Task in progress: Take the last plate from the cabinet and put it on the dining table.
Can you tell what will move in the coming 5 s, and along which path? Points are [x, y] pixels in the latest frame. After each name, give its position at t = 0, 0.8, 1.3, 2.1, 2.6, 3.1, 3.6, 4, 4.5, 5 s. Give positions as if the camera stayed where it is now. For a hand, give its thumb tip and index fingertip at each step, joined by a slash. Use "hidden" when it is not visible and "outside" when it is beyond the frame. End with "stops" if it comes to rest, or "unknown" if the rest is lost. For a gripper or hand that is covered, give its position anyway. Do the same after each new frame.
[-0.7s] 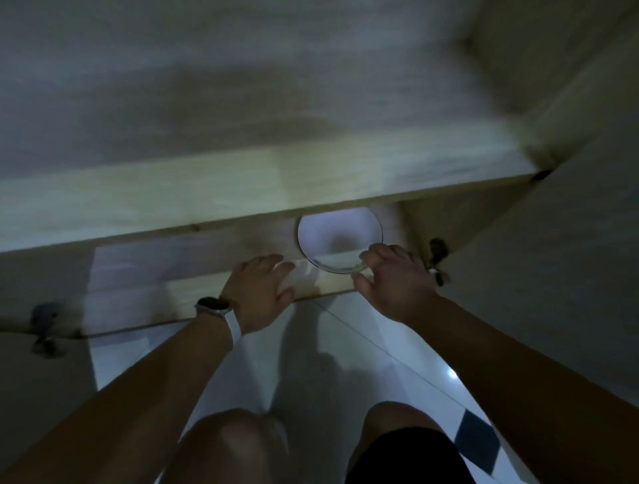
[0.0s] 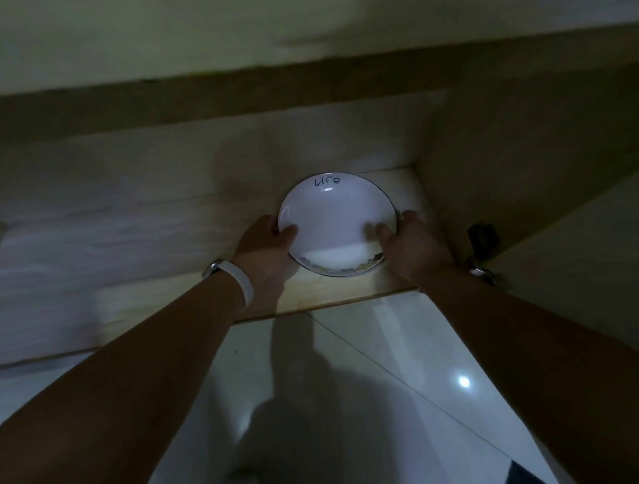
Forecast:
white plate with cartoon cats: [337, 224] [338, 253] [374, 381] hidden hidden hidden hidden hidden hidden hidden
left hand: [294, 225]/[287, 230] [285, 255]/[284, 251] [246, 368]/[245, 352] unknown
right hand: [380, 225]/[398, 225] [395, 271]/[391, 265] [510, 409]/[484, 367] unknown

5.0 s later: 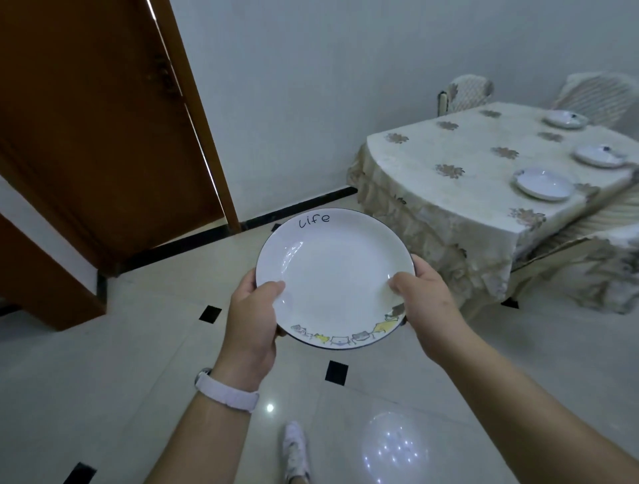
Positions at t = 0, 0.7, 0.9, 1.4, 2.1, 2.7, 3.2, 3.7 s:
white plate with cartoon cats: [335, 278] [289, 172] [308, 164] [387, 123] [436, 110] [441, 116] [435, 149] [429, 161]
left hand: [282, 286]/[290, 264] [255, 173]/[260, 159] [276, 165]/[281, 151] [360, 123]/[367, 114] [413, 110]/[423, 101] [425, 115]/[432, 110] [421, 143]/[425, 142] [416, 152]/[419, 151]
right hand: [395, 284]/[379, 269] [329, 179]/[323, 172] [344, 170]/[339, 165] [416, 131]/[411, 124] [461, 118]/[458, 108] [454, 126]/[456, 119] [444, 157]/[448, 157] [439, 171]/[442, 174]

